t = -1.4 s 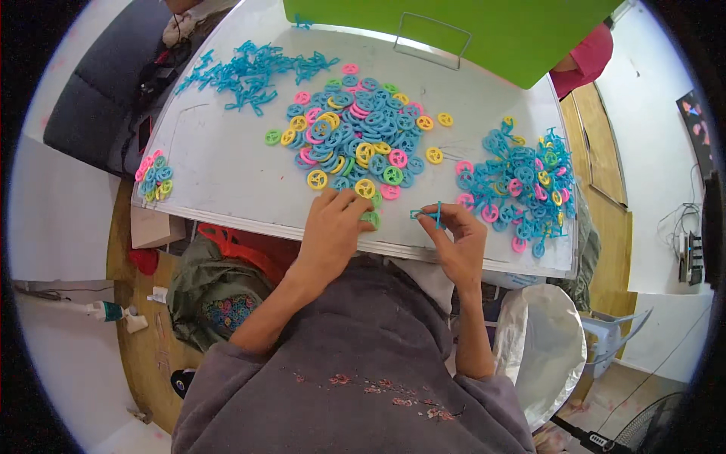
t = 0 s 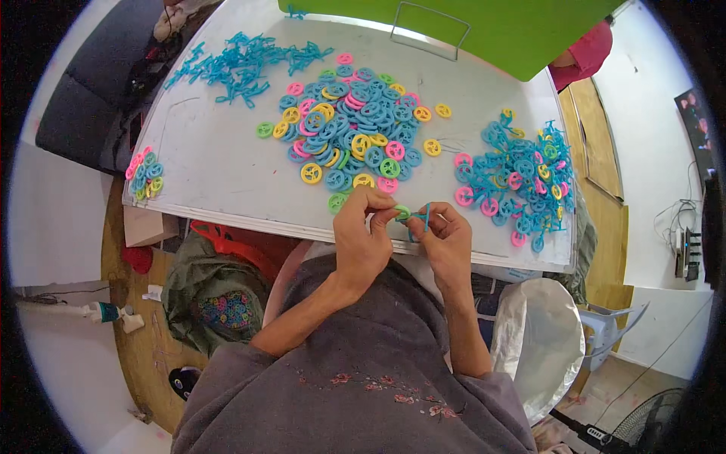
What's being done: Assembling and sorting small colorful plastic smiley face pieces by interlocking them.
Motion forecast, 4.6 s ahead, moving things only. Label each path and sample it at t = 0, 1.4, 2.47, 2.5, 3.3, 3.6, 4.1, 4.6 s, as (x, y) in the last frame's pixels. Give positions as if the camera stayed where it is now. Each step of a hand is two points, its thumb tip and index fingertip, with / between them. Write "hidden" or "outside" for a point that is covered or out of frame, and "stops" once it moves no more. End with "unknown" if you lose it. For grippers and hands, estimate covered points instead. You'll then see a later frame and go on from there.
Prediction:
blue plastic bicycle frame: (421, 217) (417, 213) (407, 250) (407, 250) (399, 215) (401, 215) (395, 223) (408, 216)
green plastic wheel: (402, 212) (406, 204) (409, 226) (408, 227) hidden hidden hidden hidden
green plastic wheel: (337, 203) (337, 203) (337, 203) (337, 203) (319, 199) (313, 197) (371, 215) (385, 209)
left hand: (386, 207)/(387, 202) (397, 200)/(397, 193) (401, 210)/(403, 208) (399, 212)/(402, 209) (337, 211)/(326, 193) (320, 205)/(318, 193) (368, 212)/(375, 209) (375, 206)/(388, 200)
right hand: (409, 219)/(417, 212) (414, 211)/(417, 205) (414, 253)/(409, 228) (414, 254)/(408, 226) (398, 220)/(401, 212) (397, 218)/(401, 210) (397, 229)/(399, 218) (399, 220)/(404, 217)

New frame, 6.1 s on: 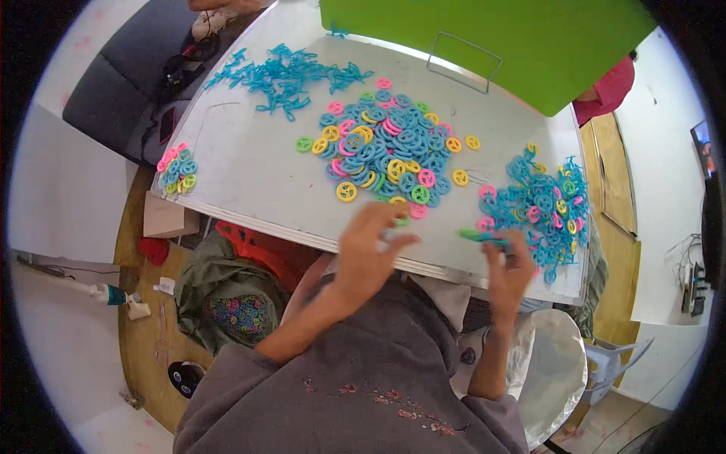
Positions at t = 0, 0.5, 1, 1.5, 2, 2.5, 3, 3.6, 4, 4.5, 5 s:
blue plastic bicycle frame: hidden (291, 114) (291, 108) (350, 147) (428, 239) (436, 234) (432, 242) (426, 243) (428, 241) (417, 238) (421, 239)
green plastic wheel: (468, 234) (521, 228) stops
blue plastic wheel: (383, 224) (383, 224) (383, 224) (383, 224) (383, 224) (376, 218) (410, 241) (405, 237) (413, 237) (406, 230) (411, 227)
left hand: (396, 228)/(399, 208) (293, 120)/(290, 109) (288, 122)/(281, 111) (322, 161)/(323, 146) (402, 247)/(409, 233) (374, 221)/(372, 201) (407, 234)/(402, 230) (399, 232)/(400, 225) (402, 230)/(399, 225) (397, 226)/(399, 221) (403, 226)/(403, 222)
right hand: (489, 244)/(495, 237) (542, 231)/(549, 229) (539, 234)/(543, 228) (453, 236)/(467, 212) (420, 244)/(422, 236) (431, 240)/(434, 229) (425, 245)/(426, 237) (419, 247)/(424, 242) (410, 248)/(422, 229) (415, 243)/(420, 236) (418, 238)/(421, 237)

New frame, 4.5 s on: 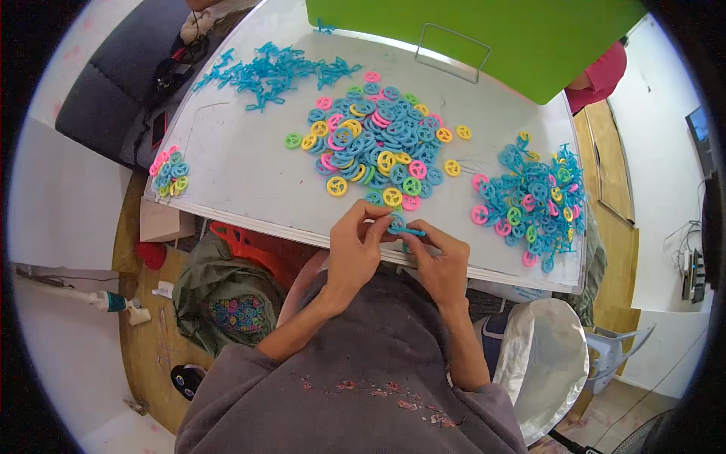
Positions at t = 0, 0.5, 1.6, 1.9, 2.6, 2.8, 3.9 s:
blue plastic bicycle frame: (408, 230) (413, 230) (419, 227) (415, 228) (415, 240) (414, 237) (425, 221)
blue plastic wheel: (374, 200) (374, 200) (373, 205) (393, 220) (392, 230) (395, 227) (408, 216)
left hand: (388, 219)/(389, 213) (394, 219)/(394, 214) (372, 204)/(367, 190) (391, 223)/(386, 216) (392, 232)/(390, 224) (392, 227)/(391, 223) (392, 216)/(400, 209)
right hand: (407, 235)/(412, 228) (410, 230)/(413, 229) (421, 235)/(425, 223) (423, 231)/(425, 222) (427, 240)/(425, 231) (424, 241)/(424, 234) (424, 225)/(427, 224)

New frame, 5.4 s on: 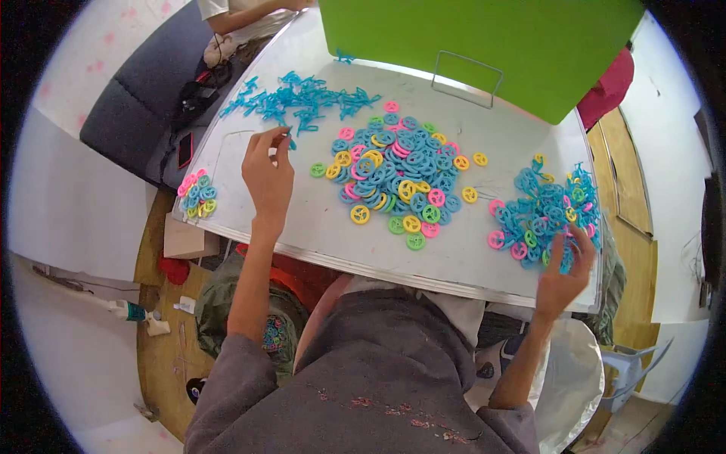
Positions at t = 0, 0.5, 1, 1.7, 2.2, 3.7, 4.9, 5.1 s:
blue plastic bicycle frame: (288, 137) (462, 250) (506, 243) (492, 249) (481, 245) (488, 256) (488, 244) (488, 245)
yellow plastic wheel: (470, 195) (470, 195) (482, 199) (470, 240) (468, 237) (489, 246) hidden hidden
yellow plastic wheel: (462, 162) (462, 162) (462, 162) (462, 162) (462, 162) (462, 162) (475, 228) (477, 228)
left hand: (288, 140)/(287, 130) (448, 232)/(450, 219) (477, 203)/(472, 194) (471, 238)/(469, 235) (465, 235)/(466, 229) (475, 196)/(475, 185) (469, 223)/(465, 221) (473, 222)/(469, 221)
right hand: (558, 236)/(570, 227) (450, 257)/(462, 241) (495, 246)/(501, 241) (480, 251)/(487, 246) (476, 247)/(483, 234) (489, 258)/(491, 245) (486, 247)/(492, 239) (488, 249)/(494, 241)

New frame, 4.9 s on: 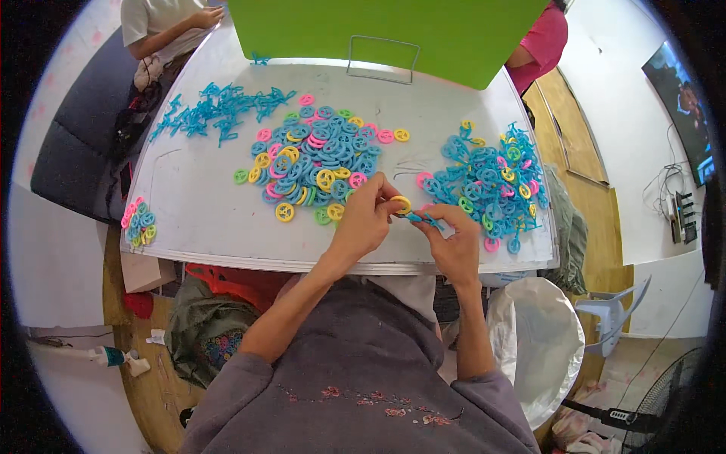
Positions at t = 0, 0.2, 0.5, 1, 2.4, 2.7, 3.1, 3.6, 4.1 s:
blue plastic bicycle frame: hidden hidden hidden hidden (222, 135) (222, 134) (207, 154) (353, 224) (367, 248)
yellow plastic wheel: (400, 205) (403, 205) (409, 207) (407, 211) (460, 179) stops
left hand: (398, 201)/(393, 200) (402, 199)/(399, 199) (407, 205)/(402, 207) (396, 206)/(404, 205) (300, 202)/(293, 184) (221, 142)/(214, 132) (199, 167)/(195, 164) (321, 230)/(331, 213) (345, 244)/(356, 233)
right hand: (421, 223)/(425, 213) (424, 224)/(429, 214) (422, 225)/(426, 216) (422, 222)/(425, 215) (491, 201)/(497, 192) (497, 196)/(505, 185) (497, 196)/(502, 184) (355, 231)/(357, 214) (370, 252)/(372, 240)

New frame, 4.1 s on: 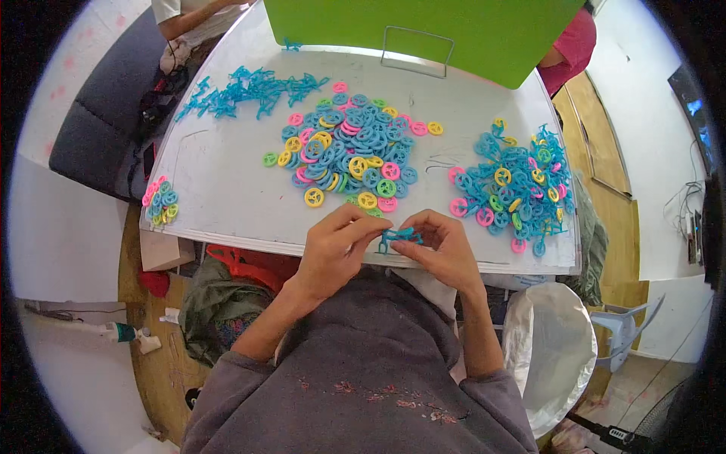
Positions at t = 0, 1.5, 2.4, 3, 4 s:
blue plastic bicycle frame: (398, 237) (422, 226) (410, 225) (413, 222) (412, 230)
green plastic wheel: (373, 213) (398, 216) (401, 216) (404, 217) hidden
green plastic wheel: (353, 201) (353, 201) (353, 201) (353, 201) (373, 221)
left hand: (373, 232)/(386, 222) (399, 217)/(394, 209) (390, 215)/(399, 201) (390, 216)/(397, 204) (369, 225)/(365, 211)
right hand: (398, 242)/(400, 231) (414, 230)/(416, 220) (408, 227)/(413, 219) (411, 222)/(415, 216) (417, 236)/(422, 224)

